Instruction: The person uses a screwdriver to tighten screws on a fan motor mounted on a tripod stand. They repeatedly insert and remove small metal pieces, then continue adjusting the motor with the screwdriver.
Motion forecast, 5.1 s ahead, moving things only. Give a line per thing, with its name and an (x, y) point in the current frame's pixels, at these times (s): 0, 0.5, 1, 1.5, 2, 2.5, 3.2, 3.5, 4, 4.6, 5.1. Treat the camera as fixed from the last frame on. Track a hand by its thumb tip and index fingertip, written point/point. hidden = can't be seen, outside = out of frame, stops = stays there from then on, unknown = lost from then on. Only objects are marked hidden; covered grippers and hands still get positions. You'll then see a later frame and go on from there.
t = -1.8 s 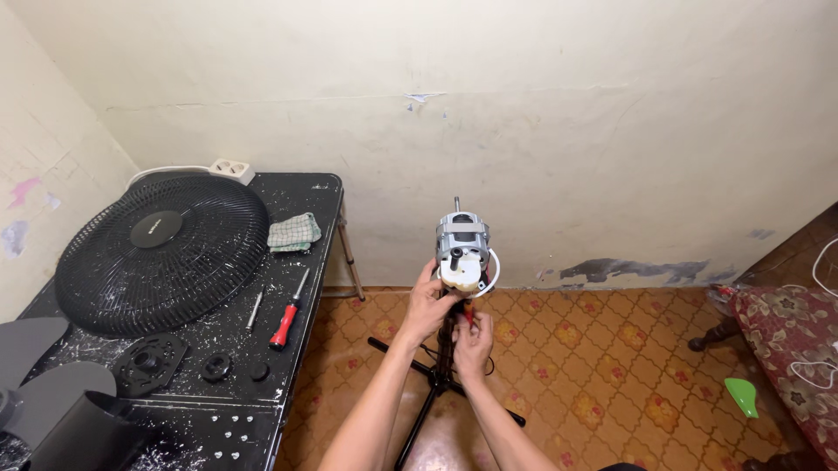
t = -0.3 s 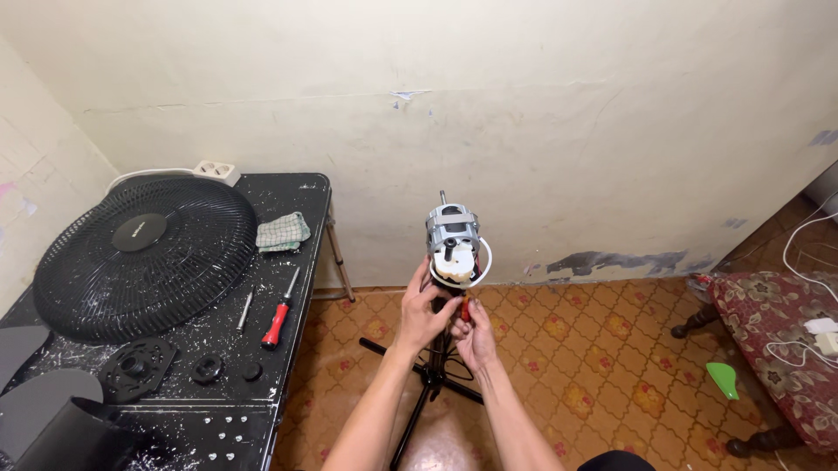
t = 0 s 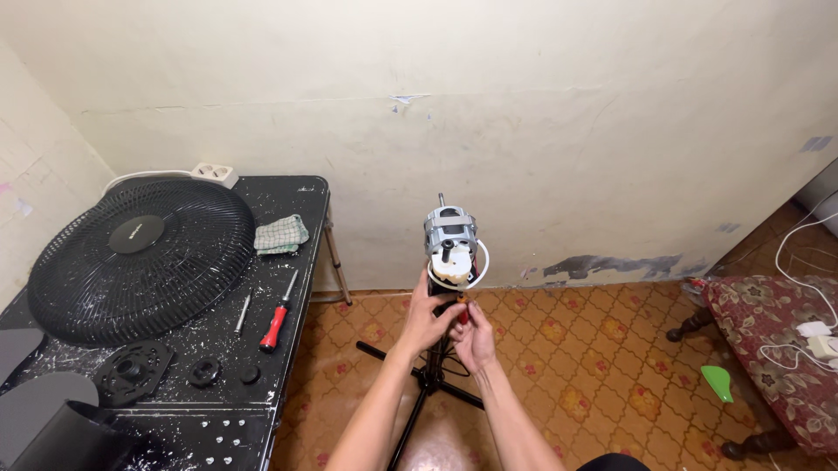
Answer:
left hand: (462, 307)/(460, 294) (459, 305)/(456, 293) (457, 306)/(454, 293) (457, 309)/(453, 295) (459, 308)/(453, 297) (459, 308)/(454, 297) (459, 306)/(455, 296) (449, 291)/(426, 288) (457, 287)/(453, 267) stops
right hand: (472, 302)/(468, 305) (446, 324)/(460, 312) (456, 319)/(458, 308) (452, 321)/(455, 314) (453, 323)/(458, 318) (452, 320)/(462, 314) (450, 320)/(461, 317) (449, 315)/(456, 314) (446, 314)/(456, 310) (449, 319)/(462, 307) (458, 311)/(452, 309)

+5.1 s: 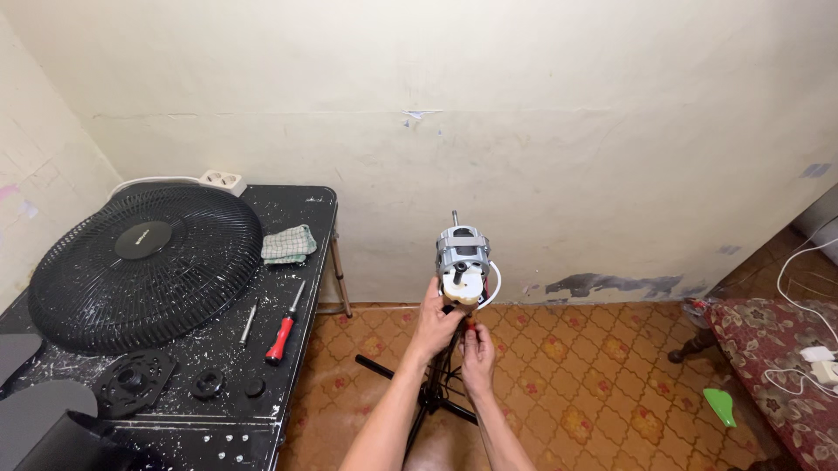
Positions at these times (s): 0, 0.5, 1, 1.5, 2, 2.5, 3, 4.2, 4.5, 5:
left hand: (472, 305)/(471, 288) (470, 306)/(472, 292) (474, 311)/(472, 291) (472, 305)/(475, 293) (455, 315)/(441, 295) (475, 321)/(469, 308) (469, 310)/(459, 306) (475, 319)/(471, 304) (466, 305)/(470, 301) (468, 306)/(471, 301)
right hand: (469, 328)/(463, 327) (466, 327)/(455, 327) (468, 327)/(475, 320) (470, 319)/(465, 314) (458, 320)/(470, 323) (469, 321)/(478, 321) (461, 338)/(473, 332) (462, 334)/(469, 327) (467, 331)/(477, 321) (473, 329)/(480, 322)

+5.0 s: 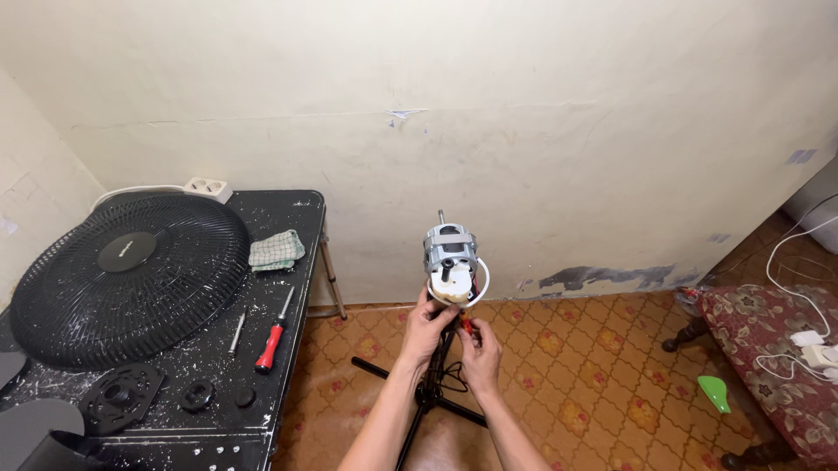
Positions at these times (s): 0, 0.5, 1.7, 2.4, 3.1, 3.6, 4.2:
orange-red handled screwdriver: (467, 324) (467, 324) hidden (457, 326) (460, 322) (463, 319) (449, 369)
left hand: (455, 308)/(458, 303) (458, 311)/(458, 302) (456, 298)/(455, 301) (438, 306)/(430, 303) (464, 308)/(462, 288) (462, 306)/(456, 282) (453, 381)/(449, 358)
right hand: (462, 330)/(469, 324) (462, 329)/(469, 322) (439, 333)/(450, 326) (447, 324)/(453, 330) (457, 319)/(458, 313) (458, 321)/(461, 304) (447, 354)/(451, 358)

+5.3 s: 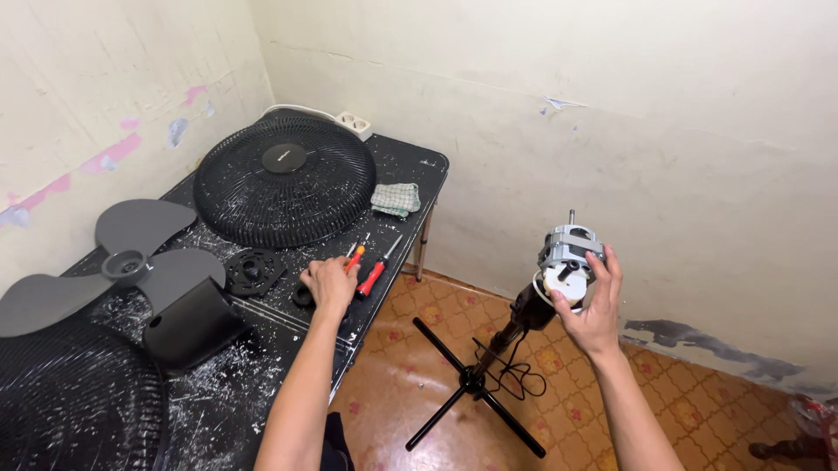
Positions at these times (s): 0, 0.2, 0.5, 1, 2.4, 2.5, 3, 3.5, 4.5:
left hand: (356, 267)/(349, 263) (359, 270)/(350, 266) (357, 261)/(349, 265) (334, 260)/(338, 257) (581, 286)/(561, 224) (573, 283)/(557, 223) (588, 301)/(535, 240) (560, 288)/(534, 253) (580, 254)/(561, 224)
right hand: (555, 292)/(592, 253) (554, 292)/(591, 254) (551, 292)/(589, 254) (552, 290)/(587, 251) (538, 314)/(550, 296) (536, 316)/(554, 296) (578, 298)/(584, 276) (596, 288)/(616, 262) (578, 243)/(582, 222)

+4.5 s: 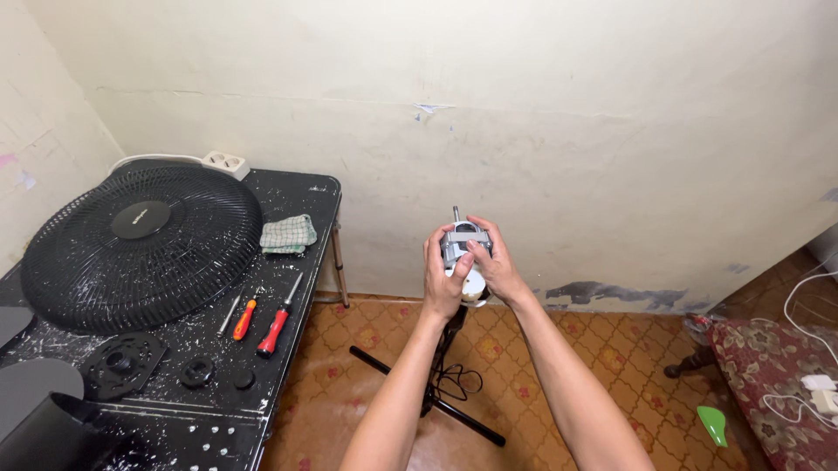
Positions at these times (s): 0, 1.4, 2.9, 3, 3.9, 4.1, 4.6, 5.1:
small silver screw: hidden hidden (156, 457) (194, 444) (468, 364) (479, 365) (529, 351) (469, 370)
left hand: (470, 256)/(449, 228) outside/(166, 465) (143, 463)/(164, 461) (185, 442)/(204, 444) (455, 355)/(468, 372) (474, 352)/(477, 370) (430, 325)/(468, 338) (415, 323)/(481, 295)
right hand: (470, 243)/(470, 220) (396, 335)/(387, 329) (363, 389)/(352, 389) (381, 390)/(371, 388) (470, 379)/(471, 358) (483, 375)/(485, 363) (533, 350)/(526, 359) (475, 380)/(478, 360)

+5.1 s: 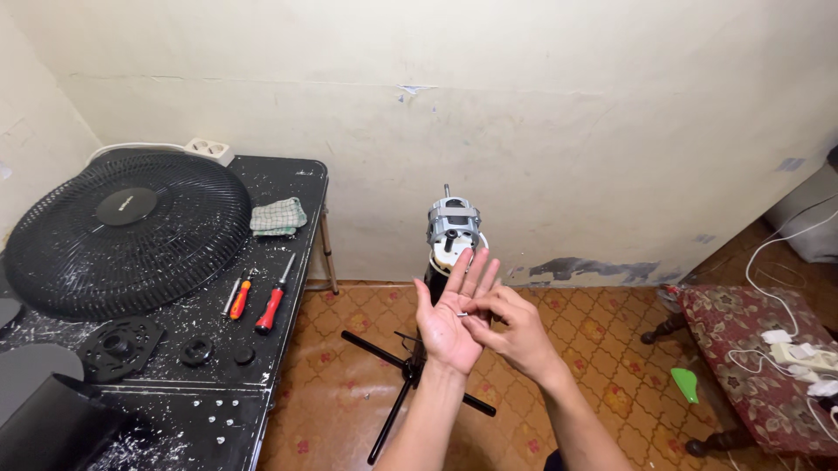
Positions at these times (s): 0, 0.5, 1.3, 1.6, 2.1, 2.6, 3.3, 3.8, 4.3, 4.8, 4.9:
fan motor on black stand: (453, 245) (453, 245) (453, 245) (458, 241) (462, 240) (448, 231) (462, 233) (477, 229) (469, 226) stops
small silver screw: (462, 315) (443, 303) (430, 326) (472, 298) (507, 317) (515, 309) (474, 253) (488, 246) (483, 243) hidden hidden
left hand: (412, 277)/(470, 249) (389, 276)/(440, 238) (401, 290)/(442, 275) (441, 287)/(420, 257) (469, 278)/(450, 251) (471, 253)/(436, 252) (452, 264)/(419, 223) (452, 226)/(445, 217) (445, 229)/(439, 219) (434, 241)/(427, 220) (412, 241)/(406, 224)
right hand: (468, 324)/(470, 306) (461, 351)/(461, 318) (434, 331)/(436, 319) (474, 305)/(475, 301) (510, 322)/(510, 317) (517, 314)/(516, 308) (481, 257)/(483, 255) (493, 249)/(497, 248) (483, 251)/(483, 245) stops

